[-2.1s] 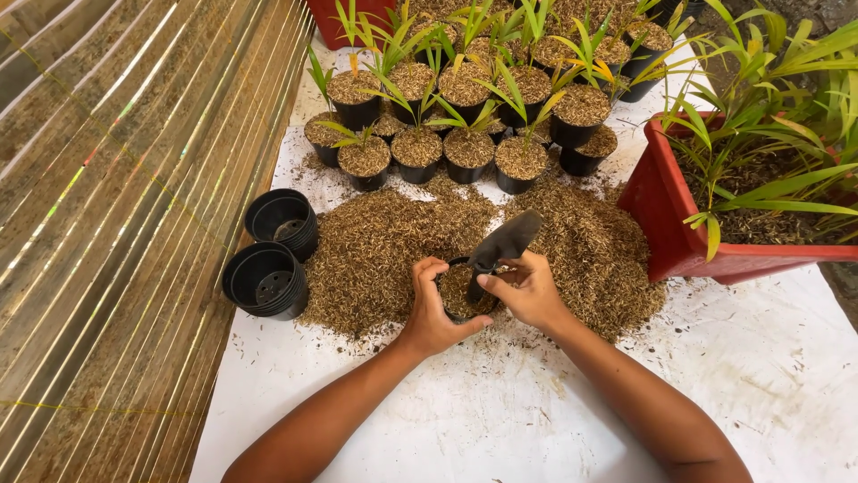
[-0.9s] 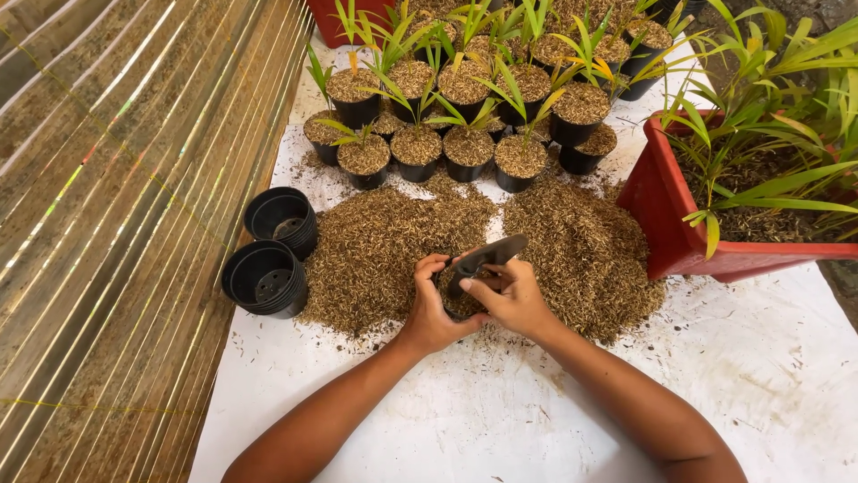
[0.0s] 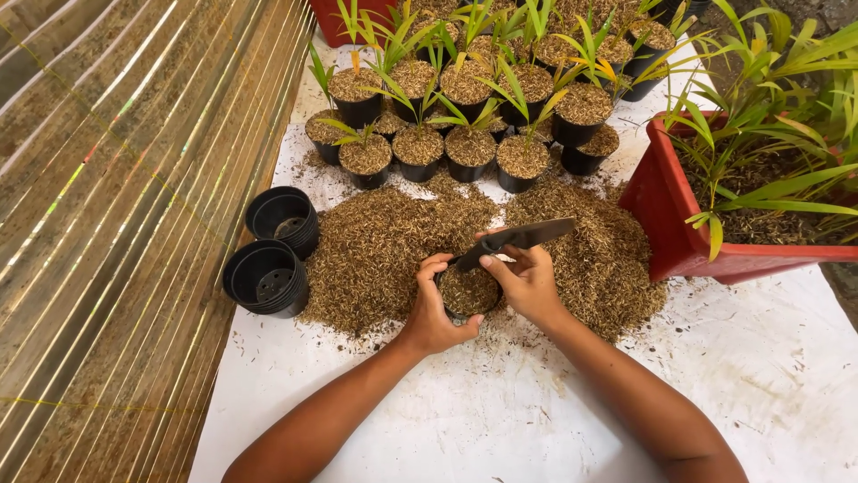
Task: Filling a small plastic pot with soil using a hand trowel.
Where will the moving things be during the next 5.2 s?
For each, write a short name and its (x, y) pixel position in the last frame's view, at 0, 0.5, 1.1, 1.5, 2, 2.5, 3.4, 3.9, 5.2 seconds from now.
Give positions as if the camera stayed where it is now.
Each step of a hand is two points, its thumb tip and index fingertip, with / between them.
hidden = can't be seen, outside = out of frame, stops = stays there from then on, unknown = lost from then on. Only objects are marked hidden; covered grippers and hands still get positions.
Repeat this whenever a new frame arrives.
black hand trowel: (507, 241) (499, 239) (530, 227) (516, 249) (533, 248) (535, 224) (502, 250) (507, 256) (548, 231)
right hand: (480, 254)/(484, 224) (479, 267)/(478, 236) (557, 251)/(557, 230) (539, 262)/(532, 249) (573, 260)/(562, 241) (502, 256)/(500, 235) (474, 284)/(467, 262) (465, 286)/(459, 264) (496, 257)/(494, 237)

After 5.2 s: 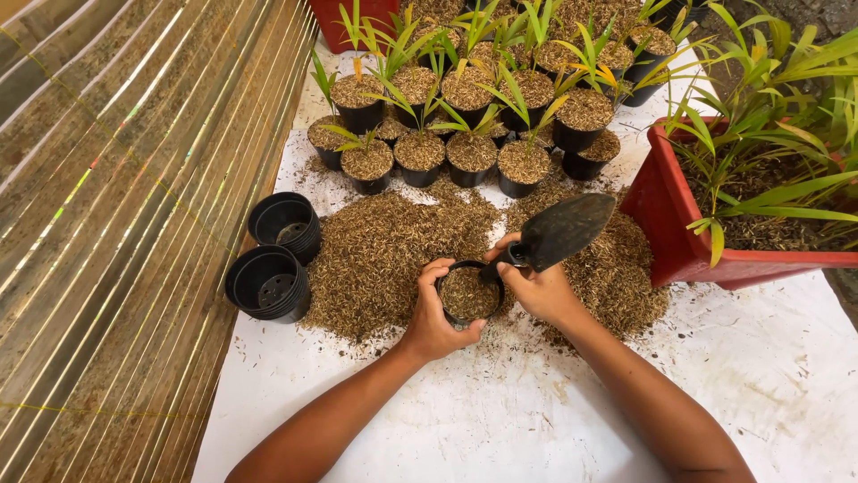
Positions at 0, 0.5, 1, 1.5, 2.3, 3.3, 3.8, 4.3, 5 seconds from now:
black hand trowel: (550, 237) (541, 239) (519, 243) (486, 232) (478, 236) stops
right hand: (497, 263)/(495, 243) (487, 260)/(489, 237) (475, 277)/(473, 254) (522, 266)/(515, 240) (491, 302)/(475, 301) (488, 302)/(474, 295) (487, 301)/(481, 302) (485, 302)/(475, 300) (480, 303)/(481, 306)

